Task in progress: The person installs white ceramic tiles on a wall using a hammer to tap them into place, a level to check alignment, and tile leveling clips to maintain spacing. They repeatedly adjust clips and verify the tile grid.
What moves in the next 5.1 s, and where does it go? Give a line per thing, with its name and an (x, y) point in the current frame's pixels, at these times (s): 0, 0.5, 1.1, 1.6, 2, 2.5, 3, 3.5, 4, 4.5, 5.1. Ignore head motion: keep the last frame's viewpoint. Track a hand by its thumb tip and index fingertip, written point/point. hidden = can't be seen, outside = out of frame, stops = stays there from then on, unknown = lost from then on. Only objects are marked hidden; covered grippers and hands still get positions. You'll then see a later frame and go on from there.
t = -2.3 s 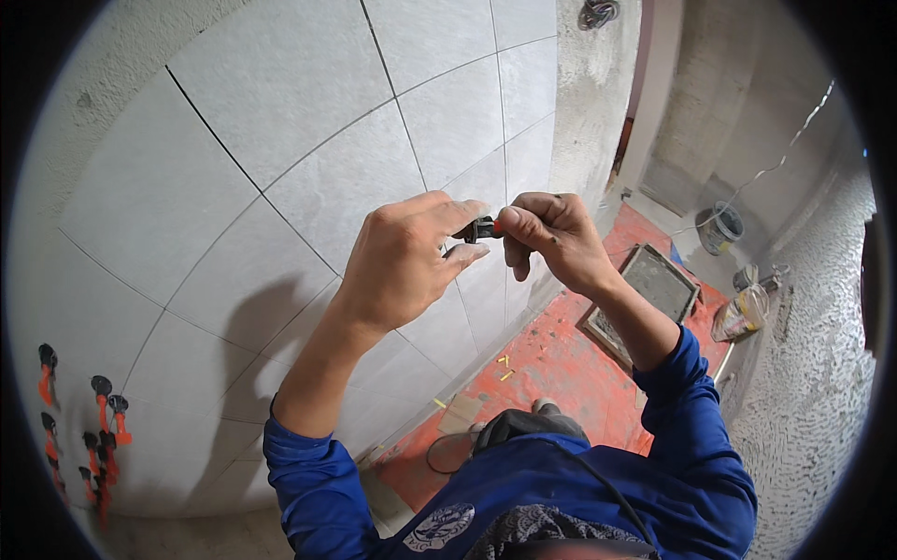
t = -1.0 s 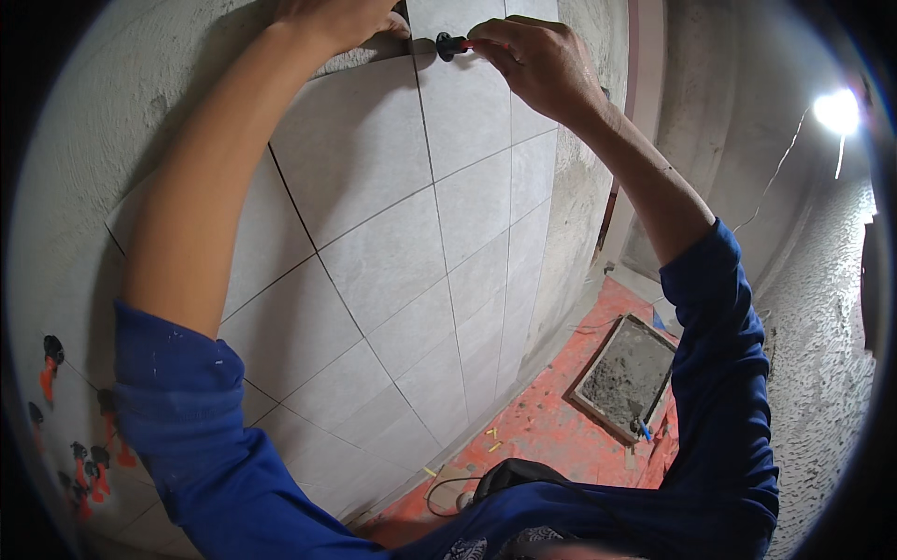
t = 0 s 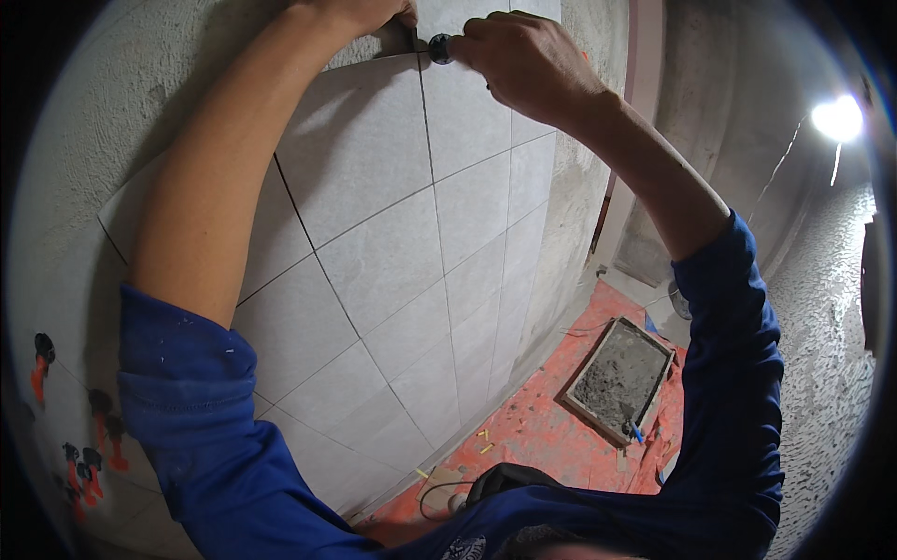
left hand: outside (396, 4)/outside (426, 64)/(410, 38) (432, 56)/(411, 40) (423, 61)/(420, 40) (421, 50)/(404, 32) (415, 51)/(422, 31) (421, 57)/(397, 38) (431, 63)/(416, 44) (430, 62)/(409, 46) (419, 55)/(415, 41)

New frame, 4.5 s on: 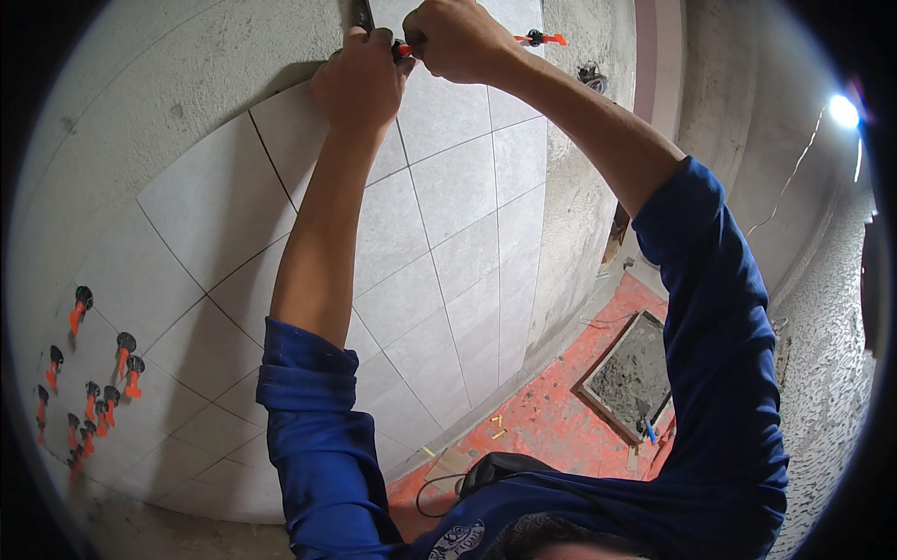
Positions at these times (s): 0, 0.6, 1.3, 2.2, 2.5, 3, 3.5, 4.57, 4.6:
left hand: (404, 60)/(383, 48) (393, 55)/(389, 43) (400, 57)/(372, 51) (407, 56)/(388, 49) (400, 63)/(374, 49) (403, 63)/(382, 52) (407, 64)/(387, 54) (457, 405)/(466, 397) (456, 414)/(463, 405)
right hand: (427, 36)/(428, 43) (432, 37)/(427, 43) (430, 37)/(426, 44) (417, 41)/(422, 45) (421, 38)/(427, 44) (427, 38)/(432, 47) (424, 38)/(426, 46) (435, 59)/(427, 25) (433, 59)/(425, 28)

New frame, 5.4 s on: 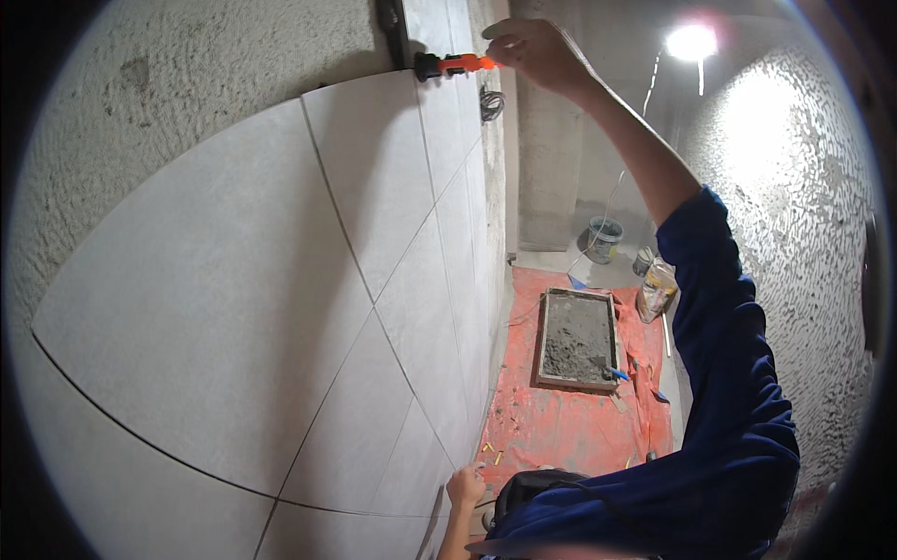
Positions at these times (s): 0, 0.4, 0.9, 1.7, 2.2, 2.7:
left hand: (477, 477)/(481, 465) (472, 480)/(477, 472) (476, 475)/(479, 469) (504, 394)/(498, 400) (493, 201)/(482, 205) (422, 33)/(404, 13)
right hand: (490, 52)/(486, 33) (476, 68)/(477, 68) (529, 80)/(532, 83) (521, 227)/(526, 234) (524, 227)/(524, 233) (535, 254)/(535, 259)

